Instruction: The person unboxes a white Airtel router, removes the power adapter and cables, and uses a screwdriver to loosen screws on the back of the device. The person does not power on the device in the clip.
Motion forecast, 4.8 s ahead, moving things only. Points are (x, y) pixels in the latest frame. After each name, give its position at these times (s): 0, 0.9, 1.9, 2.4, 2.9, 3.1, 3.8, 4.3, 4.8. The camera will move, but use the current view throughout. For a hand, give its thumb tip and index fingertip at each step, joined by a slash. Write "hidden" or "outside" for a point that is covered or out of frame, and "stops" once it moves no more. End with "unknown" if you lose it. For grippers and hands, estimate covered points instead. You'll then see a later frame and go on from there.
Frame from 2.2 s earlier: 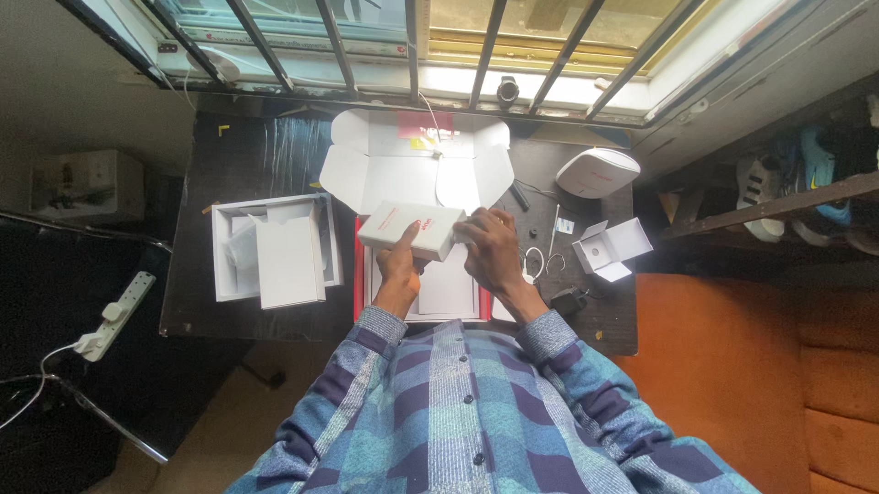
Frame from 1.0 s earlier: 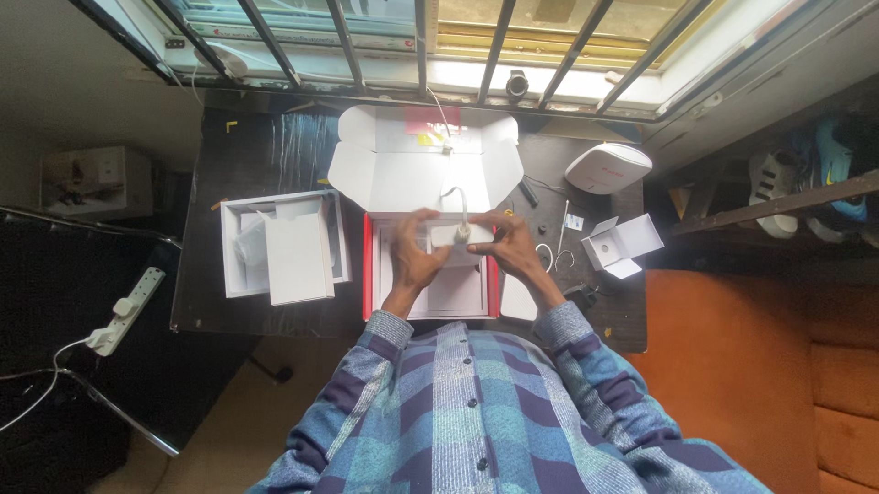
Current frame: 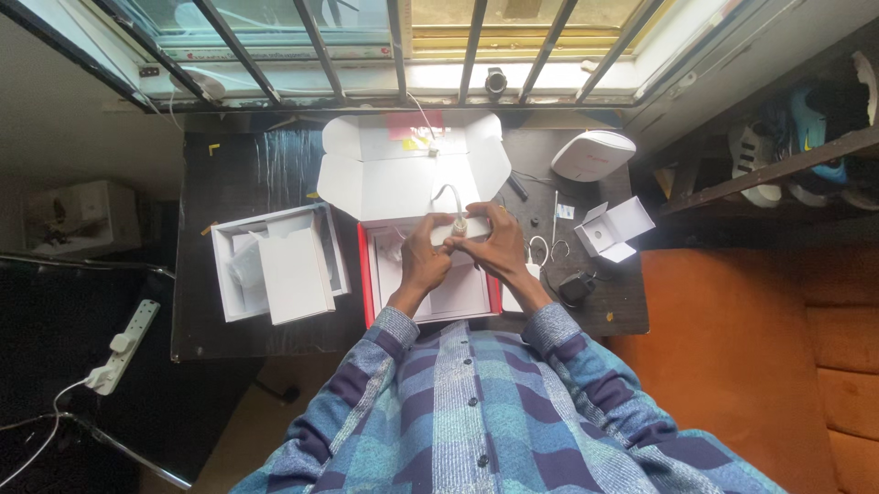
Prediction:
white cable gland body: (459, 228) (441, 230) (441, 230) (442, 229) (441, 228) (443, 227) (438, 193) (414, 189) (414, 189)
left hand: (455, 239)/(448, 219) (461, 244)/(447, 224) (464, 241)/(448, 221) (463, 242)/(447, 220) (463, 242)/(447, 223) (457, 239)/(447, 223) (464, 251)/(449, 228) (459, 253)/(445, 231) (452, 250)/(427, 218)
right hand: (450, 241)/(470, 210) (466, 238)/(460, 206) (466, 238)/(462, 205) (463, 233)/(462, 204) (468, 236)/(463, 208) (448, 238)/(461, 217) (448, 174)/(455, 196) (456, 173)/(451, 207) (453, 249)/(454, 223)

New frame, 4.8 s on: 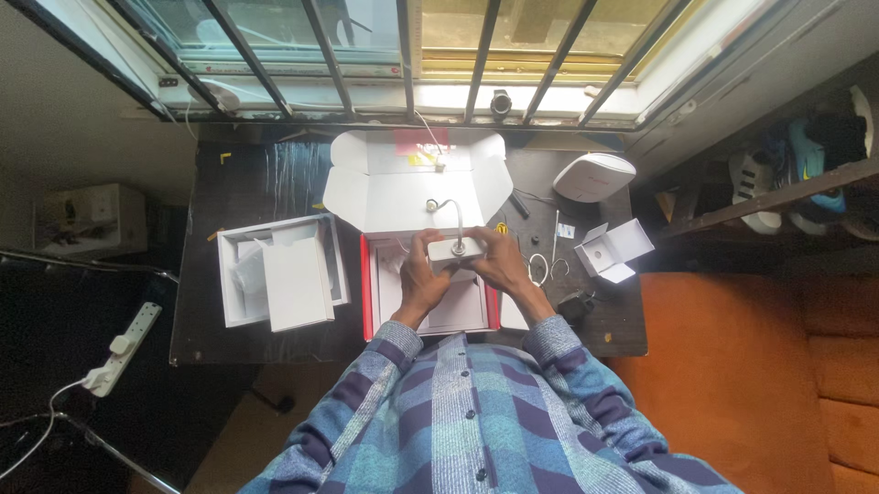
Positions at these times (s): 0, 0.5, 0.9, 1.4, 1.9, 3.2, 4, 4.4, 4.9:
white Airtel router: (455, 250) (438, 239) (428, 232) (396, 233) (399, 221) (410, 214) stops
long white cable: (455, 206) (500, 230) (440, 177) (463, 232) (451, 253) (467, 237) (457, 205) (452, 197) (450, 196)
left hand: (459, 265)/(436, 232) (424, 244)/(394, 246) (427, 246)/(418, 236) (391, 244)/(392, 233) (397, 237)/(386, 220) (410, 231)/(406, 218) (413, 231)/(407, 217) (414, 228)/(406, 214) (411, 228)/(400, 213)
right hand: (460, 264)/(462, 238) (472, 245)/(470, 236) (456, 254)/(452, 241) (464, 274)/(457, 279) (453, 255)/(452, 248) (466, 247)/(462, 248) (473, 245)/(465, 243) (467, 246)/(462, 242) (461, 240)/(451, 242)

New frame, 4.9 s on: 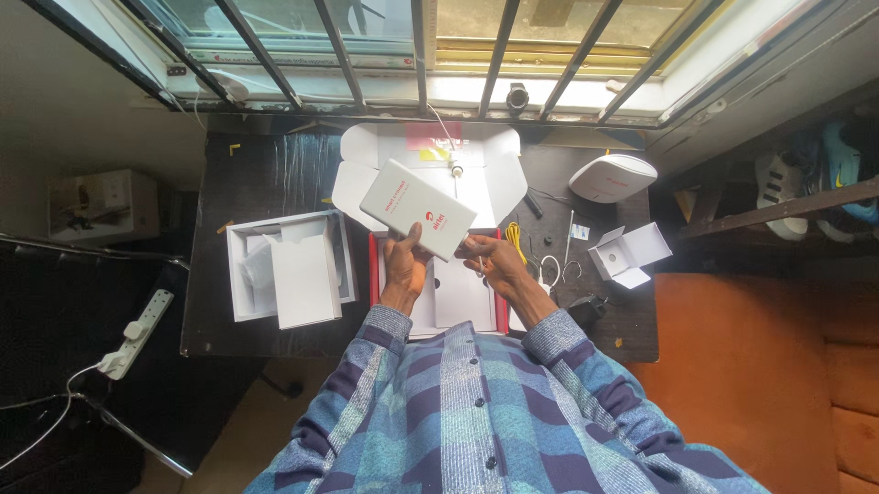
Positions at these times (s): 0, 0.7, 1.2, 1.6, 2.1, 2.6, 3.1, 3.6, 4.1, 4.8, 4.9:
white Airtel router: (418, 210) (416, 214) (409, 220) (421, 237) (432, 247) (458, 261) (456, 268) (464, 274) (471, 272) (477, 274) (481, 278)
long white cable: (459, 193) (457, 194) (469, 230) (470, 214) (469, 210) stops
left hand: (419, 226)/(408, 210) (420, 231)/(406, 217) (411, 234)/(406, 221) (419, 247)/(420, 238) (428, 254)/(429, 247) (430, 255)/(445, 260) (428, 252)/(442, 270) (433, 255)/(448, 276) (434, 244)/(453, 264) (470, 276)/(476, 252) (473, 280)/(482, 256)
right hand: (469, 239)/(459, 240) (469, 245)/(460, 253) (485, 245)/(482, 236) (545, 247)/(532, 240) (531, 264)/(519, 252) (490, 238)/(472, 250) (489, 254)/(473, 268) (495, 262)/(478, 281) (497, 250)/(488, 271) (506, 255)/(494, 274) (508, 266)/(498, 277)

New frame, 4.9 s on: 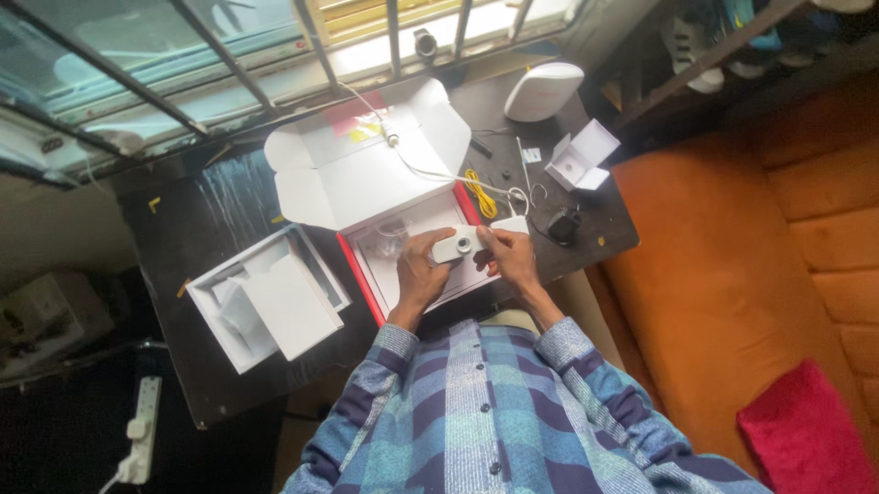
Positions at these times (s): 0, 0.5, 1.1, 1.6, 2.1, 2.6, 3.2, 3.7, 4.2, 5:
white Airtel router: (457, 246) (463, 244) (471, 243) (449, 236) (430, 253) (434, 256) (442, 258) stops
long white cable: (426, 173) (426, 173) (426, 173) (426, 173) (426, 173) (426, 173) (426, 173) (402, 168) (383, 135) (395, 181)
white cable gland body: (393, 140) (393, 140) (393, 140) (393, 140) (393, 140) (393, 140) (393, 140) (369, 123) (422, 165) hidden
white gland cap nut: (387, 132) (387, 132) (387, 132) (387, 132) (387, 132) (387, 132) (387, 132) (366, 117) (409, 157) hidden
left hand: (453, 258)/(453, 231) (456, 254)/(454, 233) (459, 255)/(464, 221) (455, 248)/(453, 225) (450, 307)/(423, 265) (432, 289)/(400, 265) (386, 197)/(384, 182) (383, 191)/(381, 178) (389, 156)/(399, 162) (354, 177)/(364, 176)
right hand: (481, 229)/(475, 242) (473, 255)/(485, 227) (498, 252)/(499, 235) (470, 243)/(460, 215) (468, 267)/(461, 244) (464, 273)/(474, 268) (412, 146)/(412, 141) (361, 130)/(369, 113) (408, 144)/(399, 163) (484, 190)/(484, 202)

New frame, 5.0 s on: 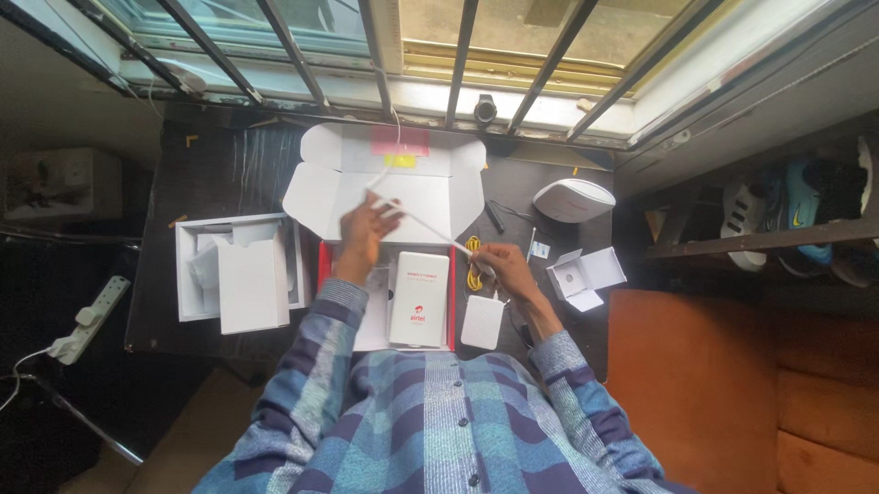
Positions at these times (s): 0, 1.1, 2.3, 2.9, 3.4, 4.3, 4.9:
long white cable: (405, 213) (369, 225) (377, 230) (373, 239) stops
white gland cap nut: hidden (441, 258) (451, 275) (480, 287) (471, 304) (427, 291) hidden
left hand: (369, 194)/(380, 196) (418, 246)/(426, 245) (431, 260)/(438, 259) (433, 280)/(432, 270) (457, 305)/(455, 290) (409, 312)/(405, 302) (430, 304)/(432, 293)
right hand: (478, 256)/(473, 266) (460, 281)/(451, 263) (444, 281)/(449, 267) (478, 299)/(475, 276) (471, 314)/(472, 293) (427, 299)/(425, 281) (506, 294)/(516, 291)

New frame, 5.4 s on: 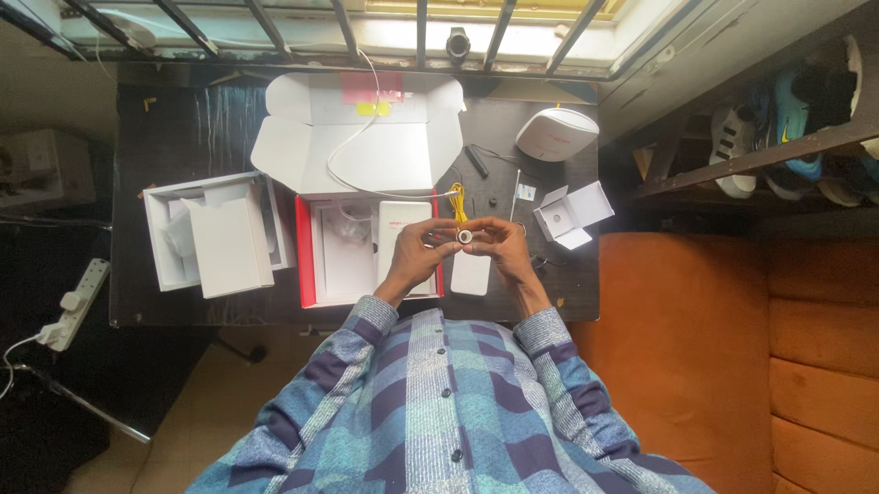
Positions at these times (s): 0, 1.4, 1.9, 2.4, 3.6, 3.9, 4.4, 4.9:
white cable gland body: (464, 237) (418, 238) (407, 232) (404, 228) (409, 233) stops
small black rubber seal: (492, 202) (468, 204) (418, 230) (418, 231) (421, 231) (421, 228) hidden hidden
left hand: (457, 247)/(455, 225) (405, 231)/(427, 230) (408, 225)/(420, 226) (408, 223)/(416, 217) (411, 225)/(417, 213) (413, 225)/(414, 209) (417, 229)/(419, 215) (418, 229)/(420, 216)
right hand: (465, 249)/(466, 228) (472, 203)/(467, 198) (422, 232)/(423, 220) (424, 233)/(422, 225) (424, 230)/(426, 223) (425, 227)/(426, 222) (431, 227)/(428, 224) (430, 229)/(429, 229)

